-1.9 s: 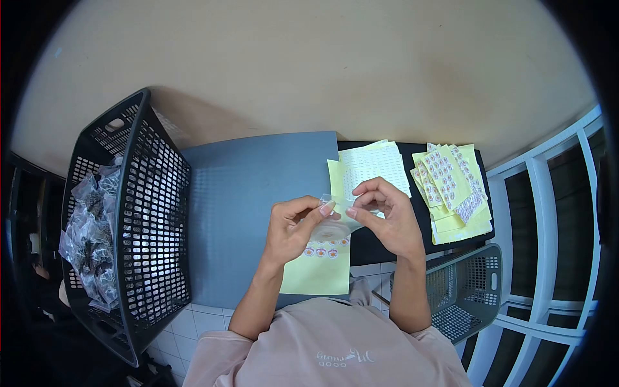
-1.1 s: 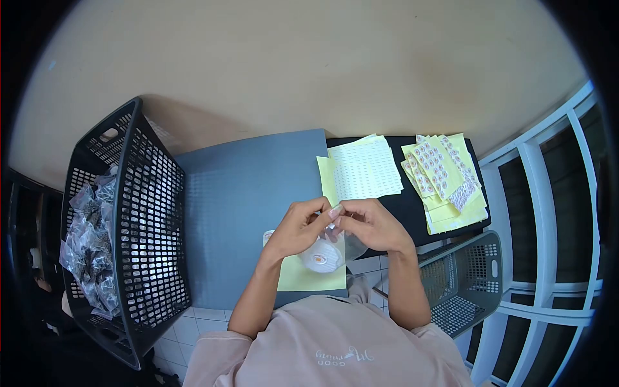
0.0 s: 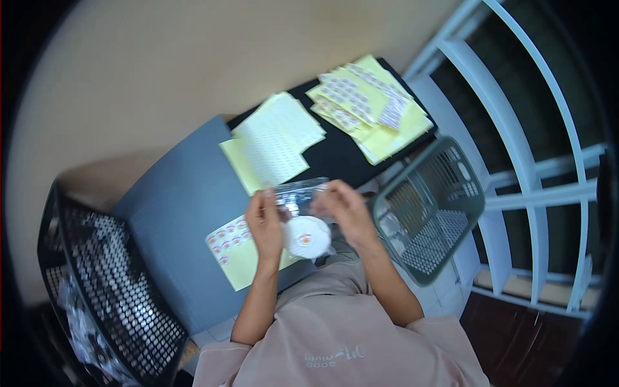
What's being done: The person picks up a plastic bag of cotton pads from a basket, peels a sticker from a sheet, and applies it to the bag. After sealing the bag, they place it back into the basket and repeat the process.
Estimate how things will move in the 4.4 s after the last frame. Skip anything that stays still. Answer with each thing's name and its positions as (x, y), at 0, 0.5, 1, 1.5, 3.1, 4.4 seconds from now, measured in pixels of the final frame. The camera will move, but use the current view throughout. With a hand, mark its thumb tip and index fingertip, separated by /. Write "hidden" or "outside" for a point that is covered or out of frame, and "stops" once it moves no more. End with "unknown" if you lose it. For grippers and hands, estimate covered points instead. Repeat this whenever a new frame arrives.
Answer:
clear bag of white cotton pads: (305, 223) (364, 214) (429, 201) (398, 194) hidden hidden
left hand: (269, 190)/(279, 203) (354, 212)/(352, 211) (396, 232)/(389, 228) (367, 257)/(363, 258) (382, 230)/(377, 226) outside
right hand: (322, 196)/(318, 196) (377, 228)/(373, 213) (438, 204)/(440, 201) (405, 194)/(408, 191) (406, 192)/(405, 189) (233, 187)/(247, 197)

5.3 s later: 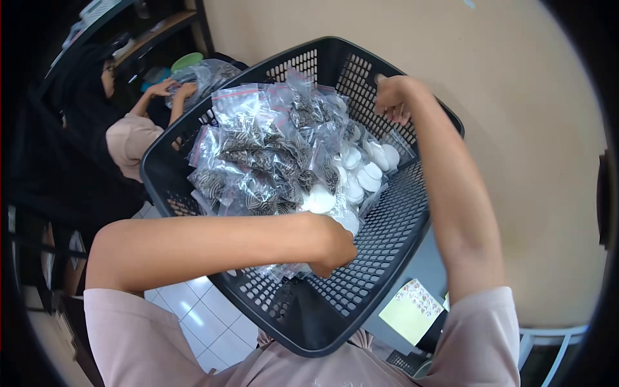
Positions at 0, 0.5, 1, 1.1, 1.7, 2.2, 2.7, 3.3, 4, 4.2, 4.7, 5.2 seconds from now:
clear bag of white cotton pads: hidden hidden hidden hidden hidden hidden hidden hidden hidden hidden (437, 244) (435, 257)
small bunch of bagged cotton pads: (379, 157) (379, 157) (363, 172) (366, 159) (490, 135) (450, 276) (434, 239) (431, 247) (418, 234) stops
large bunch of bagged cotton pads: (356, 179) (356, 179) (356, 179) (356, 179) (356, 179) (363, 190) (372, 185) (456, 94) (521, 269) (480, 265) (454, 248) (464, 255)
left hand: (325, 274)/(326, 264) (282, 269)/(290, 260) (262, 263)/(273, 246) (263, 262)/(273, 245) (372, 184)/(373, 178) (362, 204)/(373, 176) (357, 188)/(378, 172) (451, 88)/(454, 44) (500, 253)/(514, 232) (462, 241)/(467, 216) (426, 214)/(441, 184) (445, 236)/(442, 225)
right hand: (380, 114)/(388, 113) (368, 161)/(375, 150) (363, 172)/(368, 158) (373, 162)/(373, 152) (505, 172)/(511, 128) (456, 288)/(463, 272) (441, 251)/(447, 244) (443, 258)/(451, 252) (456, 297)/(456, 294) (452, 325)/(452, 321) (448, 333)/(447, 330) (461, 314)/(460, 311)

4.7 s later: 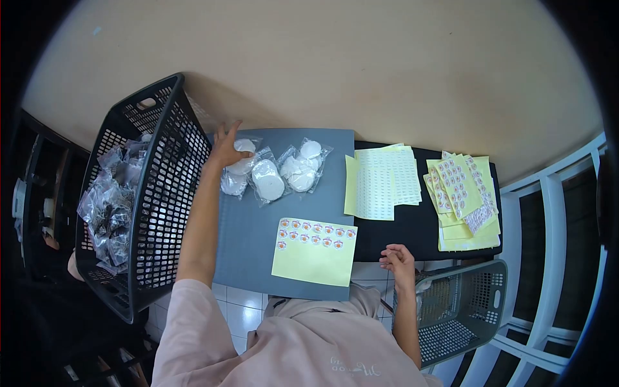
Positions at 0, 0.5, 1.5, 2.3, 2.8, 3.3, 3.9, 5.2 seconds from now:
clear bag of white cotton pads: (292, 168) (302, 182) (358, 199) (346, 218) (332, 216) (332, 213) (332, 215) (323, 213)
left hand: (248, 154)/(238, 119) (296, 154)/(288, 146) (338, 177)/(340, 196) (328, 192)/(329, 209) (314, 189)/(322, 203) (310, 185)/(313, 200) (326, 226)/(307, 222) (312, 208)/(321, 207)
right hand: (389, 251)/(388, 247) (374, 224)/(374, 220) (382, 196)/(375, 182) (364, 214)/(360, 204) (340, 226)/(342, 204) (332, 230)/(337, 207) (347, 220)/(344, 204) (329, 215)/(329, 208)

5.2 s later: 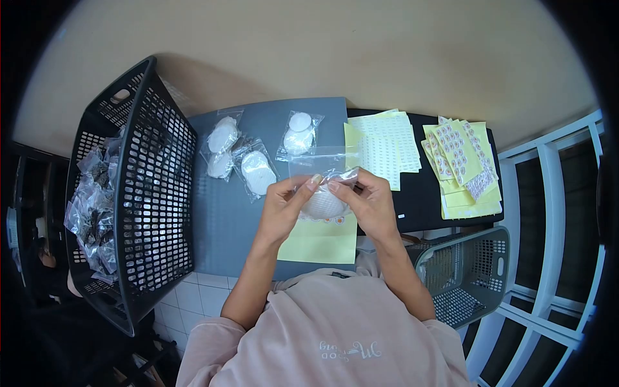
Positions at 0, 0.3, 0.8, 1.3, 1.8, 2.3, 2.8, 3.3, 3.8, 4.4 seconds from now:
clear bag of white cotton pads: (324, 188) (258, 196) (303, 206) (301, 202) (306, 191) (294, 164) (308, 169) (312, 172) (307, 166) (307, 173)
round pink and orange sticker: hidden (339, 205) (327, 206) (328, 210) (369, 171) (348, 147) (326, 198) (320, 200) (319, 192) (316, 195)
left hand: (311, 183)/(320, 181) (240, 187)/(253, 186) (290, 194)/(300, 198) (284, 189)/(294, 190) (293, 183)/(303, 182) (269, 156)/(282, 153) (293, 158)/(307, 162) (298, 161)/(309, 164) (289, 163)/(303, 162) (284, 166)/(300, 167)
right hand: (332, 189)/(330, 181) (342, 212)/(344, 205) (331, 217)/(329, 212) (336, 224)/(335, 221) (357, 203)/(375, 179) (316, 210)/(361, 157) (338, 194)/(339, 188) (334, 195)/(334, 191) (323, 188)/(344, 160) (317, 201)/(335, 173)

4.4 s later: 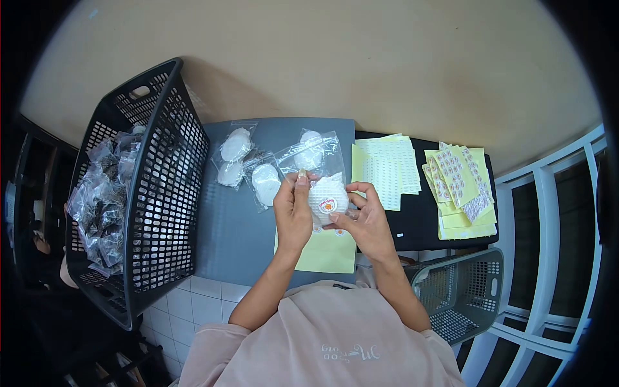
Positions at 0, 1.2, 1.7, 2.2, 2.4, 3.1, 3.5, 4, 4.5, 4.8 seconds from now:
clear bag of white cotton pads: (321, 186) (291, 209) (302, 216) (305, 213) (293, 212) (309, 227) (315, 218) (317, 193) (323, 167) (324, 165)
round pink and orange sticker: (328, 206) (292, 222) (301, 230) (300, 226) (301, 227) (305, 229) (307, 230) hidden hidden hidden
yellow sheet of small white labels: (377, 174) (377, 174) (379, 172) (374, 155) (365, 165) (359, 174) (358, 174) (371, 172) stops
small white label: hidden hidden hidden hidden hidden hidden (359, 162) (359, 153) (317, 171) (317, 171)
left hand: (302, 177)/(315, 180) (272, 200)/(280, 198) (279, 205)/(289, 207) (281, 185)/(298, 198) (283, 177)/(298, 200) (305, 193)/(310, 214) (302, 189)/(312, 201) (296, 179)/(307, 177) (306, 173)/(323, 159) (308, 179)/(322, 162)
right hand: (329, 211)/(346, 187) (375, 183)/(376, 187) (356, 167)/(362, 170) (353, 164)/(357, 168) (345, 170)/(349, 170) (354, 162)/(358, 161) (356, 160)/(357, 159) (360, 156)/(360, 155) (323, 176)/(325, 174) (321, 174)/(324, 173)

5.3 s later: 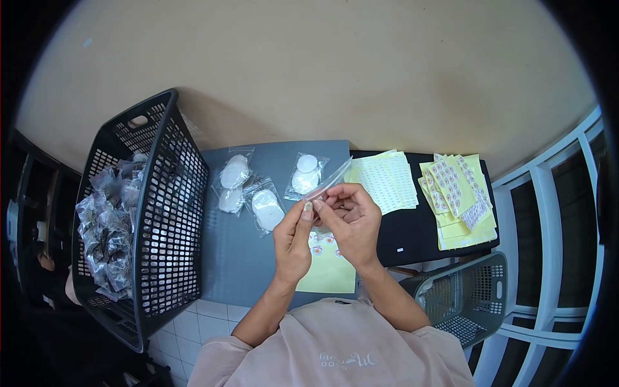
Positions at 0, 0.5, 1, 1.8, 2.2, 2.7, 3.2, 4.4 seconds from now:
clear bag of white cotton pads: (325, 193) (349, 206) (360, 233) (462, 286) (446, 296) (441, 284) hidden hidden
round pink and orange sticker: hidden hidden (362, 252) (460, 294) hidden hidden hidden hidden
small white label: (317, 201) (338, 204) (343, 205) hidden hidden hidden hidden hidden
left hand: (307, 209)/(320, 195) (327, 209)/(341, 199) (337, 201)/(349, 203) (383, 233)/(381, 231) (381, 257)/(377, 258) (379, 293)/(378, 292) (375, 287)/(372, 288) (381, 286)/(378, 288)
right hand: (321, 203)/(329, 194) (348, 202)/(354, 198) (372, 233)/(369, 228) (460, 294)/(465, 290) (447, 302)/(453, 300) (445, 283)/(446, 277) (435, 276)/(439, 269) (432, 287)/(438, 282)

